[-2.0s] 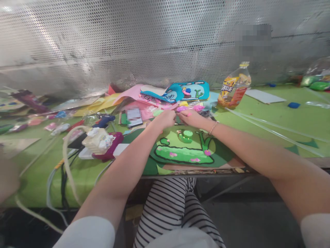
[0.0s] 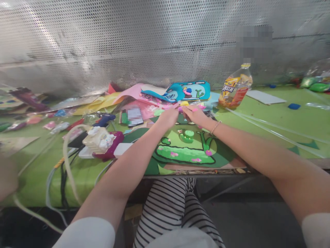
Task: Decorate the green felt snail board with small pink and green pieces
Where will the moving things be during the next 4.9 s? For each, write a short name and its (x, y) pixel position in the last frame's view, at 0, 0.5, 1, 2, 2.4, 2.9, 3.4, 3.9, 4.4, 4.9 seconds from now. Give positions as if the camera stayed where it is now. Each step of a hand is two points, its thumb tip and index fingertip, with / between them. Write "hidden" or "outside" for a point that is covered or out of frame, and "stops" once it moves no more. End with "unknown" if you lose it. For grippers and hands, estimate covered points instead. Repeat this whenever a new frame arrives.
right hand: (181, 107)/(186, 118) (177, 110)/(183, 121) stops

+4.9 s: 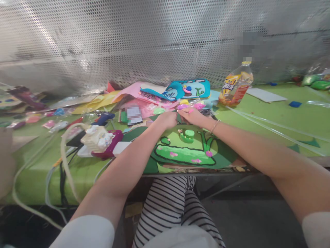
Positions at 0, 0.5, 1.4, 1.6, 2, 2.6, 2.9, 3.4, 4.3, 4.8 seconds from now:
right hand: (176, 110)/(184, 120) (175, 117)/(182, 124) (178, 110)/(183, 120) (177, 111)/(183, 120) (177, 109)/(184, 120) (178, 110)/(184, 119) (179, 111)/(184, 119) stops

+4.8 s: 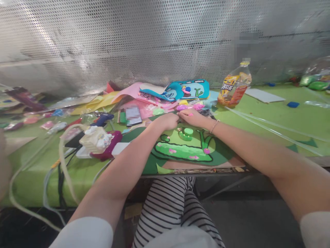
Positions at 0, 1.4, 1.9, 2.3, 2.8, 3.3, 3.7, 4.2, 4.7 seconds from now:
left hand: (175, 123)/(177, 125) (177, 123)/(177, 126) (176, 123)/(177, 125) (172, 117)/(173, 116) (173, 117)/(173, 115) (172, 117)/(173, 116) stops
right hand: (177, 114)/(184, 121) (177, 116)/(183, 123) (177, 115)/(183, 122) (176, 114)/(182, 122) (179, 113)/(180, 118) (183, 121)/(181, 123) stops

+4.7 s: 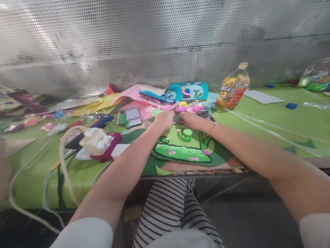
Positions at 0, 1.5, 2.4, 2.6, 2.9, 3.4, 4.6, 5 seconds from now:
right hand: (183, 122)/(181, 125) (184, 123)/(181, 125) (182, 121)/(181, 124) (180, 113)/(182, 119) (180, 110)/(182, 118) (179, 112)/(183, 119) (179, 106)/(183, 115) (179, 109)/(182, 116)

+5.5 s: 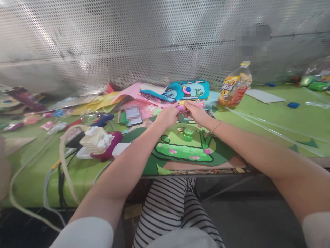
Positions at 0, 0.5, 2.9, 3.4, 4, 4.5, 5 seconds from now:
left hand: (177, 117)/(178, 117) (170, 116)/(174, 115) unknown

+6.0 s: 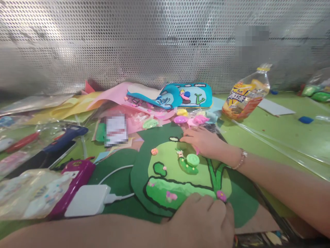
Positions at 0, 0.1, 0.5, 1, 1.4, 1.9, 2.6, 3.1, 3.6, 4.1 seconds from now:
left hand: (225, 216)/(226, 210) (227, 217)/(226, 209) (224, 216)/(227, 206) (227, 219)/(228, 207) (228, 221)/(230, 205) (229, 222)/(230, 205) (230, 225)/(230, 205) (237, 239)/(231, 204) (229, 226)/(229, 205) (233, 231)/(230, 204)

